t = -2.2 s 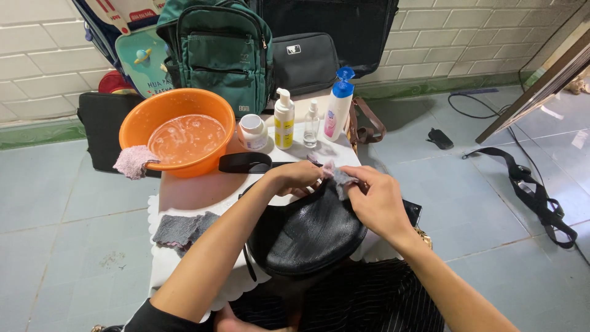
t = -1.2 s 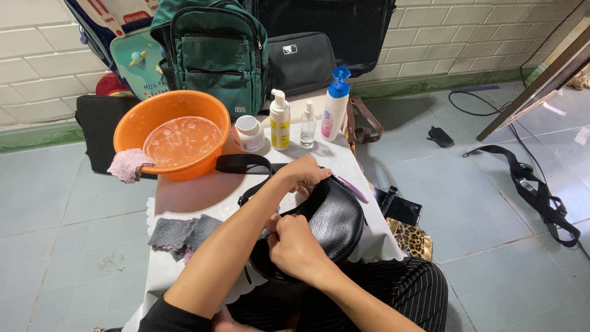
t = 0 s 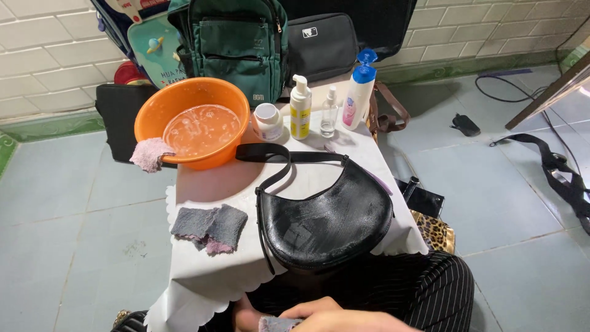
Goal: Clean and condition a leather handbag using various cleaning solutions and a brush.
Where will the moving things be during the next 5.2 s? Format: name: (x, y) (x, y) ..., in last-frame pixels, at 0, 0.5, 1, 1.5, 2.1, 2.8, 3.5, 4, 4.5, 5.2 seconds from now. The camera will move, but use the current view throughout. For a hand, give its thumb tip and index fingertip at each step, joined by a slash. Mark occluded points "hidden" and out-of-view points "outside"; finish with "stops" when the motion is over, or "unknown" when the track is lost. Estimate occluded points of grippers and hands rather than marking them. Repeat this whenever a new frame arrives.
gray and pink cloth: (277, 325) (285, 316) (283, 312) (297, 286) (317, 243) (304, 256) (250, 242) (189, 130) (193, 145) (194, 147)
left hand: (350, 262)/(333, 247) (299, 310)/(283, 302) (291, 300)/(292, 303) (268, 326)/(253, 291) (293, 254)/(293, 231) (278, 252)/(277, 232) (232, 243)/(240, 226) (189, 129)/(191, 115) (192, 159)/(193, 141) (195, 158)/(200, 140)
right hand: outside/(280, 323) (296, 323)/(285, 313) (295, 320)/(284, 308) (313, 318)/(301, 301) (345, 242)/(327, 233) (335, 264)/(327, 250) (245, 292)/(244, 263) unknown

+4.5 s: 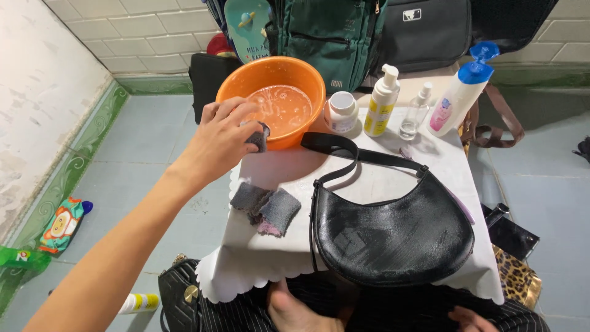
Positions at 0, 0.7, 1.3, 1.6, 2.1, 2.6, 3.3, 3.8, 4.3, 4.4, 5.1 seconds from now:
black leather handbag: (392, 232) (392, 232) (392, 232) (392, 232) (392, 232) (392, 232) (389, 225) (392, 231) (392, 231) (392, 231) (434, 207)
left hand: (254, 151)/(258, 133) (257, 150)/(263, 133) (256, 145)/(265, 128) (251, 144)/(260, 131) (289, 219)/(293, 198) (346, 288)/(330, 188) (332, 264)/(320, 175) (335, 133)/(325, 95) (359, 182)/(353, 163) (354, 199)/(345, 180) (325, 220)/(339, 208)
right hand: (473, 317)/(467, 308) (479, 310)/(472, 305) (478, 311)/(473, 307) (476, 312)/(469, 309) (478, 318)/(474, 310) (480, 320)/(474, 310) (472, 316)/(467, 307) (455, 310)/(453, 298) (459, 309)/(447, 301) (457, 302)/(436, 290) (416, 279)/(475, 250)

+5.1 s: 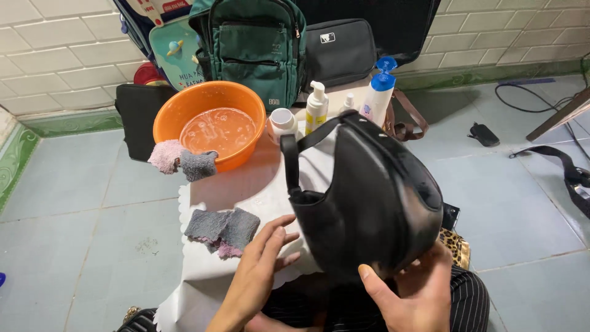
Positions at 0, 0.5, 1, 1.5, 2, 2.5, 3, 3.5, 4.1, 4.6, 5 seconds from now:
black leather handbag: (369, 203) (316, 229) (312, 220) (316, 219) stops
small clear spray bottle: (348, 104) (348, 104) (348, 104) (351, 115) (371, 120) (546, 209) (442, 209) (417, 212) (415, 209) (414, 209) (425, 249)
left hand: (278, 232)/(290, 220) (253, 230)/(262, 219) (276, 249)/(255, 213) (291, 278)/(270, 200) (290, 275)/(262, 197) (292, 273)/(266, 198) stops
right hand: (365, 269)/(406, 233) (334, 279)/(324, 264) (353, 238)/(360, 208) (339, 125)/(366, 85) (359, 129)/(389, 88) (582, 197)/(541, 149) (427, 210)/(456, 147) (401, 220)/(403, 177) (404, 210)/(395, 170) (399, 209)/(393, 168) (403, 248)/(412, 186)

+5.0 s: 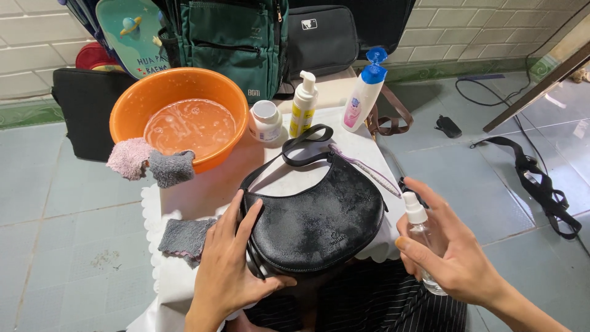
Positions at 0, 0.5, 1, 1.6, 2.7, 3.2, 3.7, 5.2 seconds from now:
small clear spray bottle: (424, 244) (442, 260) (425, 276) (389, 235) (339, 244) (343, 247) (364, 248) (405, 293)
left hand: (292, 280)/(255, 201) (289, 281)/(254, 203) (289, 280)/(253, 203) (289, 281)/(254, 203) (290, 282)/(235, 199) (290, 283)/(236, 200) (289, 284)/(238, 200) (290, 283)/(251, 202)
right hand: (404, 246)/(410, 181) (446, 252)/(417, 195) (445, 280)/(416, 208) (374, 243)/(371, 201) (326, 256)/(317, 215) (326, 257)/(327, 220) (342, 255)/(350, 214) (381, 281)/(406, 257)

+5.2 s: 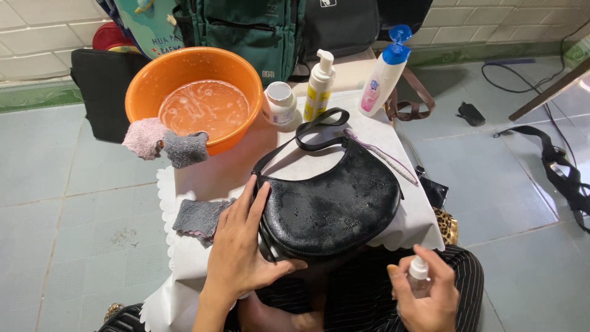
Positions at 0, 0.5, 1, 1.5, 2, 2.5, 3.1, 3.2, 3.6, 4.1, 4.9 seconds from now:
gray and pink cloth: hidden hidden hidden hidden hidden hidden hidden (233, 225) (236, 219) (210, 204) (405, 242)
small clear spray bottle: (419, 279) (366, 301) (431, 255) (414, 226) (428, 164) (362, 89) (340, 83) stops
left hand: (302, 265)/(262, 184) (301, 263)/(265, 183) (298, 263)/(264, 184) (298, 261)/(263, 184) (299, 263)/(263, 185) (300, 263)/(262, 186) (294, 263)/(252, 187) (268, 251)/(229, 189) (235, 223)/(220, 200) (211, 200)/(192, 183) (407, 248)/(402, 202)
right hand: (394, 267)/(422, 244) (341, 287)/(369, 271) (408, 242)/(440, 226) (388, 224)/(407, 190) (397, 161)/(419, 130) (349, 75)/(353, 70) (347, 49)/(360, 33) (359, 53)/(370, 34) (423, 174)/(424, 155) (438, 231)/(440, 219) (431, 258)/(400, 222)

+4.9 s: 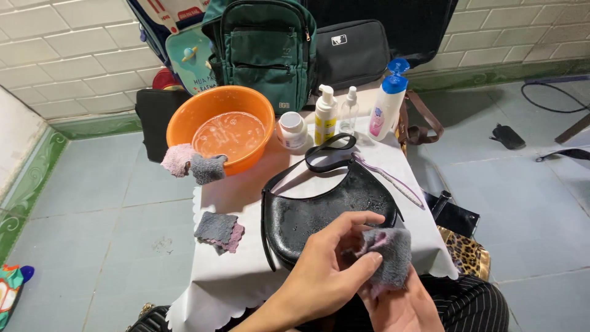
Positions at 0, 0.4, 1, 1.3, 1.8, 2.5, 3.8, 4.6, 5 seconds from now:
gray and pink cloth: (385, 256) (395, 160) (375, 220) (358, 229) (309, 252) (266, 222) (314, 252) (384, 236) (383, 226)
left hand: (375, 257)/(376, 216) (350, 273)/(327, 181) (341, 270)/(309, 180) (340, 268)/(304, 178) (315, 269)/(255, 205) (299, 259)/(257, 213) (283, 276)/(249, 200) (357, 185)/(338, 195) (355, 181)/(343, 185)
right hand: (417, 277)/(391, 240) (408, 167)/(402, 152) (396, 247)/(370, 223) (352, 262)/(347, 227) (300, 288)/(309, 231) (229, 247)/(265, 201) (298, 283)/(279, 260) (380, 251)/(407, 226) (380, 240)/(404, 217)

